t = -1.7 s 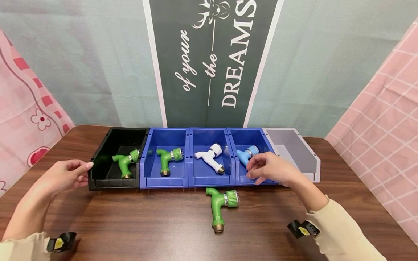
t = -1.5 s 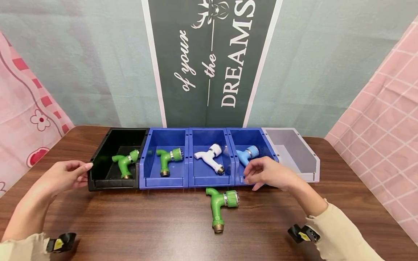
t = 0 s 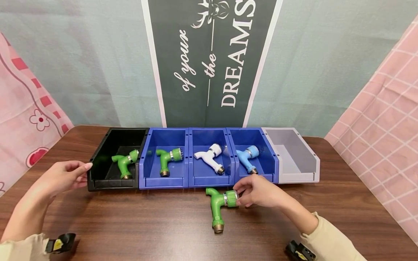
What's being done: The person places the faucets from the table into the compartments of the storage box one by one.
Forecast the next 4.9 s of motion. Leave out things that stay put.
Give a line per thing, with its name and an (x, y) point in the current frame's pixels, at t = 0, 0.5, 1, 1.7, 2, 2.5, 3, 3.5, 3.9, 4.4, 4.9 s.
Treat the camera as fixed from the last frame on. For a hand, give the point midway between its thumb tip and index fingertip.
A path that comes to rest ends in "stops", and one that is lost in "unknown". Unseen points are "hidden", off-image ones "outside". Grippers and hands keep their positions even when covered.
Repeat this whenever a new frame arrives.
green plastic faucet: (218, 202) (218, 202) (219, 202) (220, 205) (222, 206) (225, 207) (227, 207) (233, 207) (239, 204) (252, 195) (262, 185)
right hand: (239, 201) (239, 201) (240, 202) (242, 202) (243, 202) (245, 202) (248, 202) (252, 201) (259, 196) (271, 186) (283, 175)

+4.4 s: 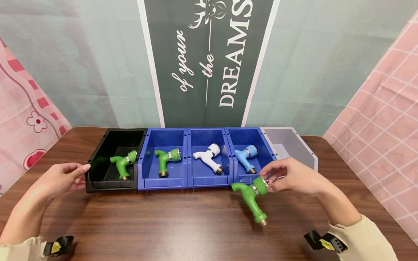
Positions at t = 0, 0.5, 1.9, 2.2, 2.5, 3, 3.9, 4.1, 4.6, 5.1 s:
green plastic faucet: (250, 194) (260, 185) (287, 154) (290, 150) (292, 148) (290, 145) (280, 151) (280, 151) (279, 154) hidden
right hand: (270, 185) (281, 175) (311, 147) (315, 143) (316, 141) (313, 138) (298, 143) (296, 144) (294, 147) unknown

